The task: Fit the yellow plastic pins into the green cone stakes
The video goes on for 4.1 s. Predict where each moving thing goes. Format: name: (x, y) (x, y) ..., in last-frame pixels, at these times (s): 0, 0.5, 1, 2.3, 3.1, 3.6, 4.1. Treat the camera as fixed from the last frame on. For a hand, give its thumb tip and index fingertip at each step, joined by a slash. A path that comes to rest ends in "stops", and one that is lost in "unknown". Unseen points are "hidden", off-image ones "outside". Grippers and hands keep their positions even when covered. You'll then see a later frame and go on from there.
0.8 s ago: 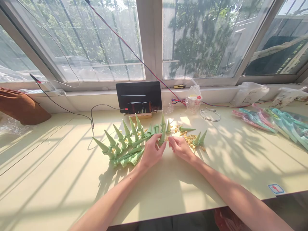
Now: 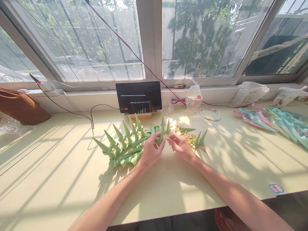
left hand: (165, 141)/(163, 136) (166, 142)/(165, 137) (165, 140)/(163, 136) (168, 142)/(168, 141) (167, 141)/(166, 140) (168, 141)/(167, 142) (168, 143)/(169, 141)
right hand: (168, 139)/(169, 143) (169, 137)/(173, 147) (168, 139)/(168, 142) (168, 140)/(171, 148) (167, 141)/(167, 143) (167, 142)/(168, 145) (168, 141)/(171, 149)

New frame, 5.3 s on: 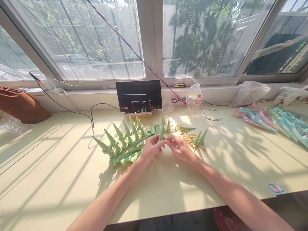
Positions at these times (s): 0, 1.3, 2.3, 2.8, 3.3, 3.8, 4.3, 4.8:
green cone stake: (161, 134) (162, 135) (163, 135) (163, 135) (163, 135) (163, 136) (164, 142) (168, 139)
right hand: (167, 141)/(167, 145) (168, 140)/(169, 147) (169, 141)/(170, 148) (169, 141)/(171, 148) (168, 140)/(171, 149) (168, 138)/(172, 148) (169, 139)/(169, 141) (176, 133)/(175, 137)

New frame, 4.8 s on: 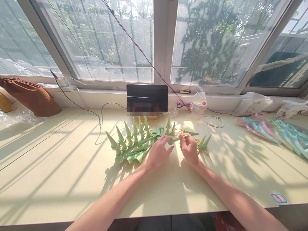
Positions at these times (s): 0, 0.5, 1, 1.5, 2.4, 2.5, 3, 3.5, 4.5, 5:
green cone stake: (173, 141) (176, 139) (176, 138) (178, 119) (175, 123) stops
left hand: (173, 146)/(174, 139) (173, 151)/(175, 156) (174, 153)/(173, 160) (174, 154)/(173, 160) (174, 156)/(174, 162) (175, 156)/(175, 162) (175, 156)/(175, 163) (175, 158)/(175, 165) (173, 155)/(174, 162) (164, 142)/(167, 143)
right hand: (180, 136)/(180, 139) (181, 135)/(181, 137) (181, 135)/(181, 140) (181, 111)/(184, 118) (175, 116)/(178, 121) (175, 117)/(179, 121) (174, 117)/(179, 122) (173, 118)/(176, 121) (178, 139)/(177, 142) (182, 136)/(181, 130)

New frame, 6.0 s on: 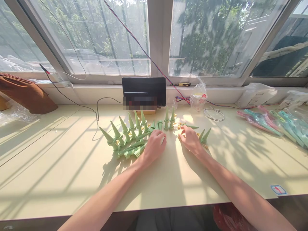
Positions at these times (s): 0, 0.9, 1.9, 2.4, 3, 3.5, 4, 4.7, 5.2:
green cone stake: hidden (159, 131) (160, 132) (165, 137) (167, 137) stops
yellow plastic pin: hidden hidden (176, 134) (178, 128) (174, 132) stops
left hand: (164, 138)/(167, 140) (158, 137)/(159, 135) (161, 135)/(162, 129) (166, 132)/(164, 127) (169, 133)/(166, 127) (170, 136)/(165, 130) (169, 136)/(164, 128) (167, 132)/(165, 136) (169, 132)/(164, 136)
right hand: (180, 134)/(180, 130) (178, 135)/(179, 131) (178, 135)/(177, 135) (181, 131)/(177, 129) (175, 134)/(173, 132) (173, 136)/(174, 133) (174, 135)/(173, 136) stops

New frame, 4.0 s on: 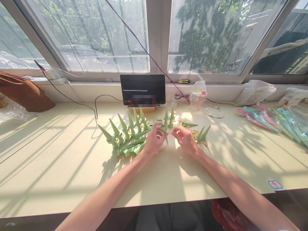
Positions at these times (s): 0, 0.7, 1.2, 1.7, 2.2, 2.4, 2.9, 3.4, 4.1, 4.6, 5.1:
left hand: (168, 133)/(164, 126) (167, 130)/(164, 134) (168, 130)/(164, 134) (164, 126)/(163, 133) (165, 127)/(164, 133) (166, 127)/(164, 133) (167, 128)/(166, 134) (167, 129)/(166, 133) (170, 133)/(167, 132) stops
right hand: (173, 133)/(173, 133) (174, 132)/(172, 132) (175, 132)/(172, 132) (175, 132)/(171, 131) (174, 132)/(172, 132) (173, 132)/(172, 132) (172, 133)/(171, 133) (173, 133)/(171, 134) (173, 133)/(173, 135) (173, 133)/(175, 139) (173, 133)/(176, 140)

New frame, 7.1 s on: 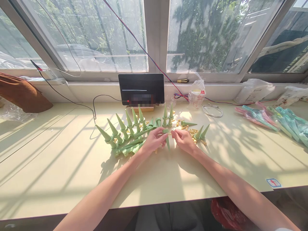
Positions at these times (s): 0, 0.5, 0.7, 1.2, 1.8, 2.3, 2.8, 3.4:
left hand: (170, 134)/(168, 134) (171, 134)/(169, 134) (171, 134)/(168, 134) (171, 134)/(168, 135) (171, 134)/(169, 134) (169, 132)/(167, 130) (167, 129)/(163, 128) (168, 129)/(163, 128)
right hand: (172, 131)/(175, 140) (172, 131)/(176, 140) (172, 131)/(176, 140) (172, 131)/(177, 140) (172, 130)/(177, 140) (172, 130)/(177, 141) (170, 134)/(170, 133) (169, 137)/(171, 135)

